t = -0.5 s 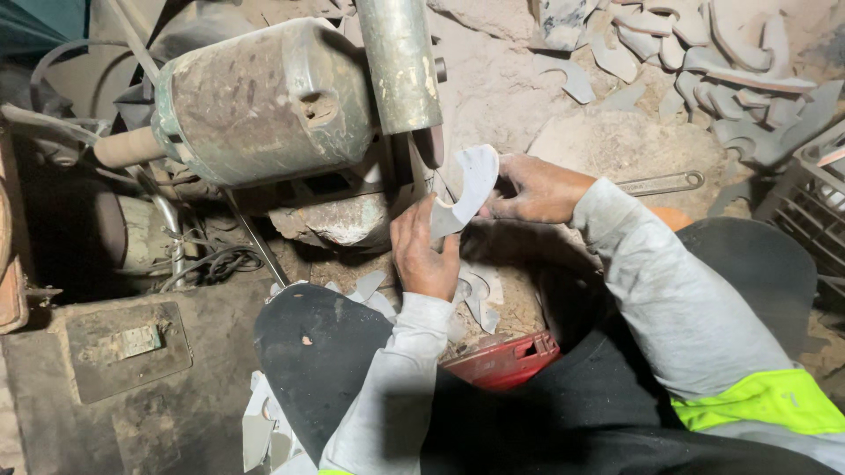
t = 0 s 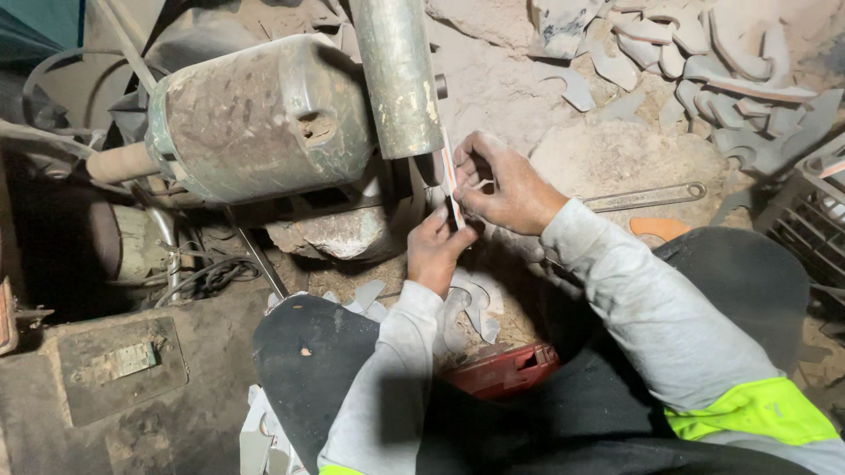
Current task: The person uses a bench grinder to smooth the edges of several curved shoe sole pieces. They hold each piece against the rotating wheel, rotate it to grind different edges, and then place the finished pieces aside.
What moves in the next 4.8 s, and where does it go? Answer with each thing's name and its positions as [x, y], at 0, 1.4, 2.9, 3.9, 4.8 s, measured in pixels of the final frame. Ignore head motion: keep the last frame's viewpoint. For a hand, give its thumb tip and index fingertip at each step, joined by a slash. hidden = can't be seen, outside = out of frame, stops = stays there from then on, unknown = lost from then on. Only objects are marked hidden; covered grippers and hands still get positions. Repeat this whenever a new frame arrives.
curved white and grey sole piece: [452, 182] [458, 180] [456, 192] [461, 201] [456, 202]
left hand: [477, 232]/[466, 198] [469, 219]/[465, 189] [468, 226]/[475, 205] [475, 240]/[481, 221] [476, 247]/[454, 226]
right hand: [457, 196]/[461, 167] [461, 174]/[463, 149] [459, 181]/[464, 164] [464, 191]/[470, 181] [471, 208]/[465, 180]

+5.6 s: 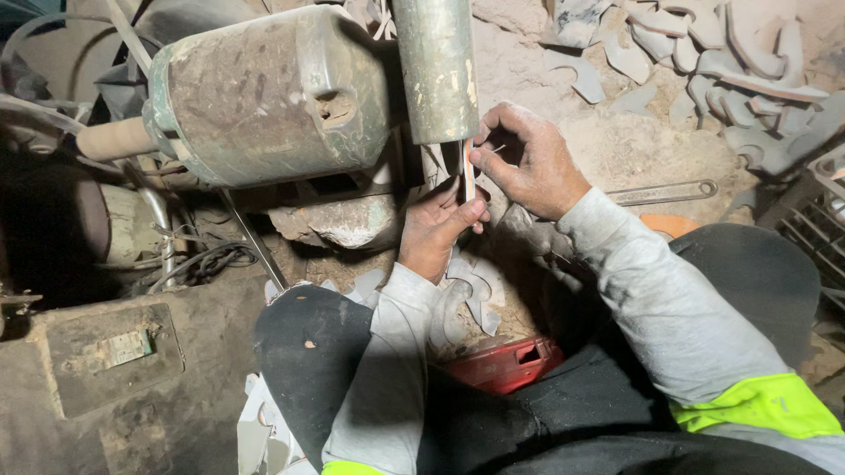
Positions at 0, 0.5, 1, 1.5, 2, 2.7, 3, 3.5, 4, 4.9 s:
curved white and grey sole piece: [469, 172] [462, 205] [440, 267] [433, 284] [451, 281] [540, 281] [531, 281] [260, 403] stops
left hand: [479, 205]/[482, 180] [456, 254]/[431, 217] [422, 306]/[421, 286] [402, 322]/[403, 296] [441, 329]/[417, 285] [538, 332]/[536, 279] [514, 329]/[502, 278] [289, 413]/[255, 413] [338, 306]/[318, 275] [506, 242]/[503, 240]
right hand: [476, 155]/[485, 138] [501, 226]/[483, 195] [510, 247]/[509, 241] [511, 262]/[499, 264] [513, 252]/[501, 239] [590, 233]/[565, 220] [563, 225]/[546, 214] [471, 275]/[475, 264] [463, 251]/[478, 233] [504, 152]/[504, 147]

